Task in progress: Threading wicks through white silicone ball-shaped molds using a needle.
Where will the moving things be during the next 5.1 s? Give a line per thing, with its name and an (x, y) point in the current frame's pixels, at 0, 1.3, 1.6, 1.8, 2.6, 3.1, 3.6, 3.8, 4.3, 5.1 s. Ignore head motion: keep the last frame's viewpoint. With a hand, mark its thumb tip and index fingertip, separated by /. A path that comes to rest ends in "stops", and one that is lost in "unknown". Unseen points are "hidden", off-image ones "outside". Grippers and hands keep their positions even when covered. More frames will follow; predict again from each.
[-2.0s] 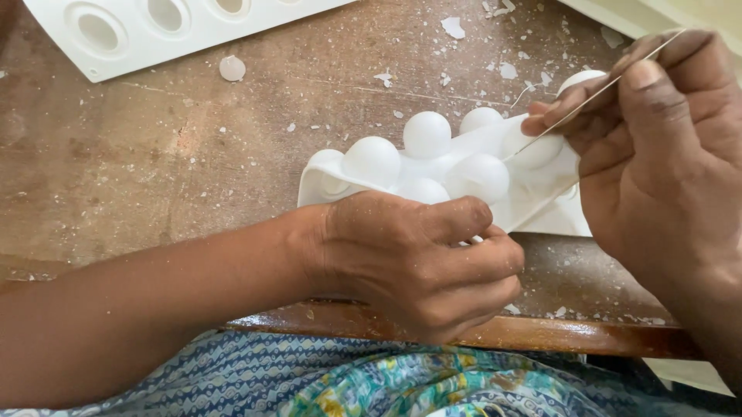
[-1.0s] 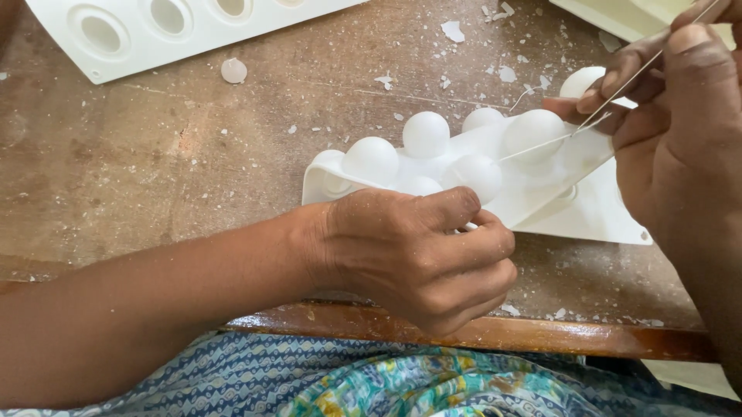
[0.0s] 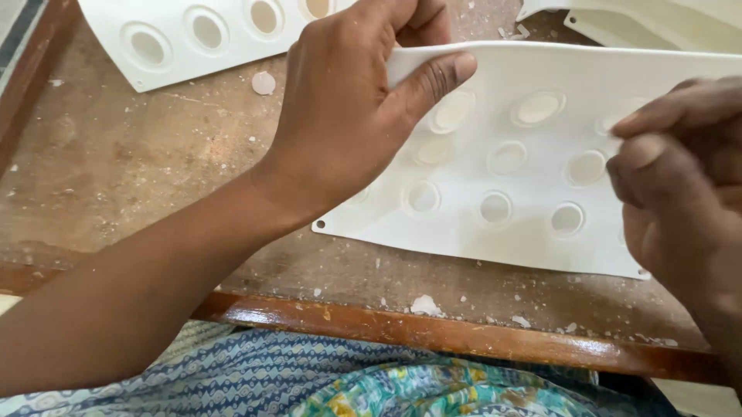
white silicone ball mold: (504, 156) (483, 184) (492, 186) (490, 187) (487, 198) (492, 200) (494, 202) (489, 201) (486, 200) (482, 154)
long metal needle: hidden (541, 195) (547, 191) (550, 189) (565, 179) hidden hidden hidden hidden hidden
white wick string: hidden (518, 152) (573, 177) (564, 176) (531, 171) hidden hidden hidden hidden hidden
left hand: (473, 62)/(431, 53) (500, 128)/(475, 118) (490, 118)/(458, 118) (486, 124)/(457, 125) (500, 151)/(473, 144) (502, 153)/(475, 137) (499, 157)/(470, 143) (495, 156)/(469, 141) (497, 157)/(480, 129) (425, 74)/(403, 60)
right hand: (630, 146)/(626, 140) (516, 177)/(538, 161) (610, 177)/(604, 183) unknown

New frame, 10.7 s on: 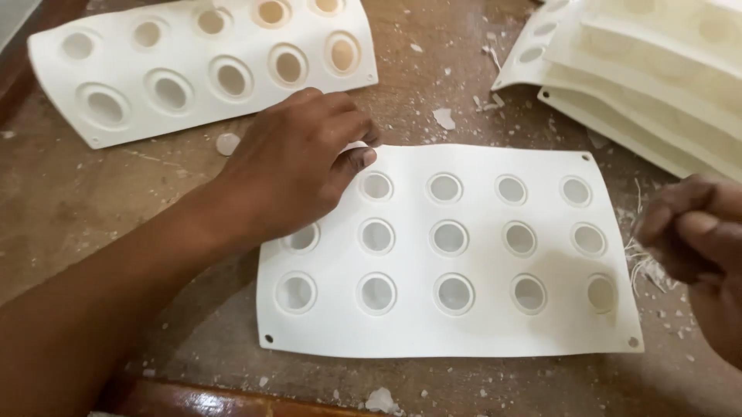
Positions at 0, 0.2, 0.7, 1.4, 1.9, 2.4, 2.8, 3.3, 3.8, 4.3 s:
white silicone ball mold: (449, 243) (447, 236) (443, 254) (430, 219) stops
long metal needle: hidden hidden (476, 218) (444, 232) (419, 215) (471, 287) (450, 283) (443, 276) (451, 271) (450, 237)
white wick string: hidden hidden hidden hidden hidden hidden (625, 224) (604, 232) (633, 227) (517, 216)
left hand: (378, 165)/(370, 149) (359, 151)/(357, 146) (365, 172)/(375, 149) (446, 238)/(444, 255) (430, 215)/(424, 232) (471, 298)/(463, 294) (444, 290)/(436, 285) (438, 295)/(425, 282) (450, 278)/(444, 278) (452, 252)/(449, 251)
right hand: (687, 233)/(668, 243) (618, 226)/(579, 226) (483, 204)/(485, 197) (454, 251)/(469, 250) (557, 187)/(570, 156) (518, 170)/(528, 121) (641, 189)/(632, 181) (635, 256)/(617, 243) (659, 245)/(668, 238) (527, 229)/(510, 219)

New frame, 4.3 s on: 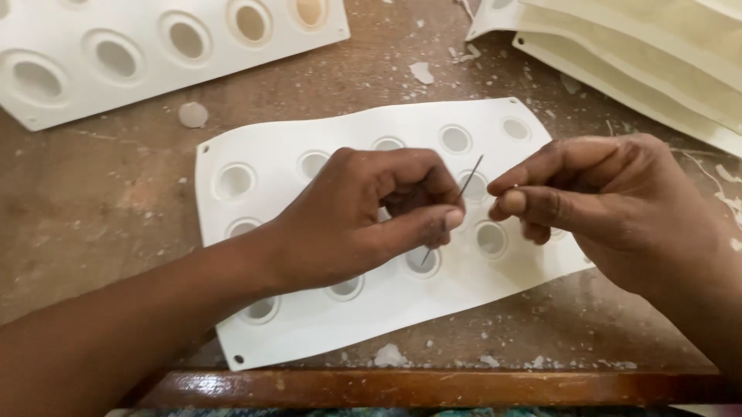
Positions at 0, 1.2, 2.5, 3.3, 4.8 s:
long metal needle: (453, 208) (484, 236) (493, 191) (494, 191) (478, 203)
white wick string: (515, 188) (497, 243) (503, 223) (502, 223) (489, 220)
left hand: (456, 223)/(451, 223) (466, 236)/(467, 223) (460, 218)/(457, 206) (460, 224)/(457, 211) (476, 208)/(470, 181)
right hand: (524, 201)/(506, 191) (479, 252)/(472, 248) (525, 195)/(518, 199) (522, 193)/(512, 192) (509, 200)/(499, 199)

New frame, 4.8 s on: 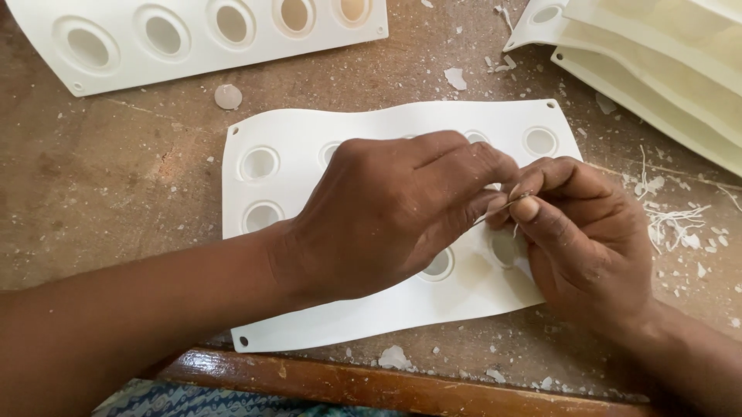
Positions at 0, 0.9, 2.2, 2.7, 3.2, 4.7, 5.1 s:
long metal needle: (501, 208) (499, 205) (463, 177) (472, 171) (477, 171) (476, 203) (475, 203)
white wick string: (515, 226) (502, 205) (495, 200) (493, 211) (485, 209) (511, 220) (507, 219)
left hand: (504, 213)/(499, 185) (507, 208)/(489, 180) (476, 188)/(483, 172) (485, 218)/(472, 200) (489, 220)/(477, 197) (476, 234)/(476, 179) (476, 237)/(476, 179)
right hand: (533, 206)/(523, 205) (506, 218)/(492, 208) (508, 213)/(499, 207) (509, 217)/(491, 209) (505, 219)/(491, 211) (518, 191)/(506, 187) (518, 192)/(503, 187)

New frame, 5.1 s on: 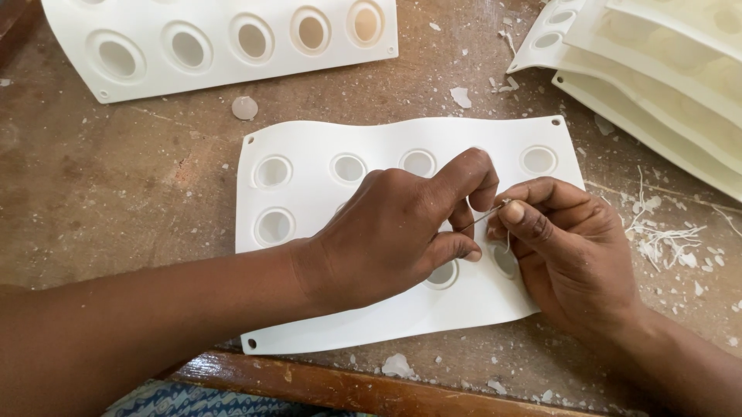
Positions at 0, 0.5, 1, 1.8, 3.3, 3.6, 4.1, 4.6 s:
white silicone ball mold: (415, 227) (415, 227) (415, 227) (415, 227) (371, 262) (373, 266) (384, 275) (434, 269)
long metal needle: (478, 219) (483, 218) (473, 225) (456, 235) (450, 222) (455, 229) (495, 233) (537, 238)
white wick string: (508, 234) (502, 235) (498, 216) (516, 196) (493, 266) (465, 255) hidden hidden
left hand: (479, 251)/(480, 196) (497, 213)/(492, 190) (501, 219)/(478, 200) (474, 171)/(460, 160) (431, 186)/(426, 164) (443, 204)/(445, 172) (488, 282)/(464, 267) (482, 346)/(447, 326)
right hand: (519, 209)/(505, 204) (514, 214)/(500, 209) (503, 228)/(487, 221) (503, 227)/(494, 222) (470, 236)/(485, 242) (460, 232)/(467, 235) (611, 250)/(646, 210) (541, 260)/(546, 214)

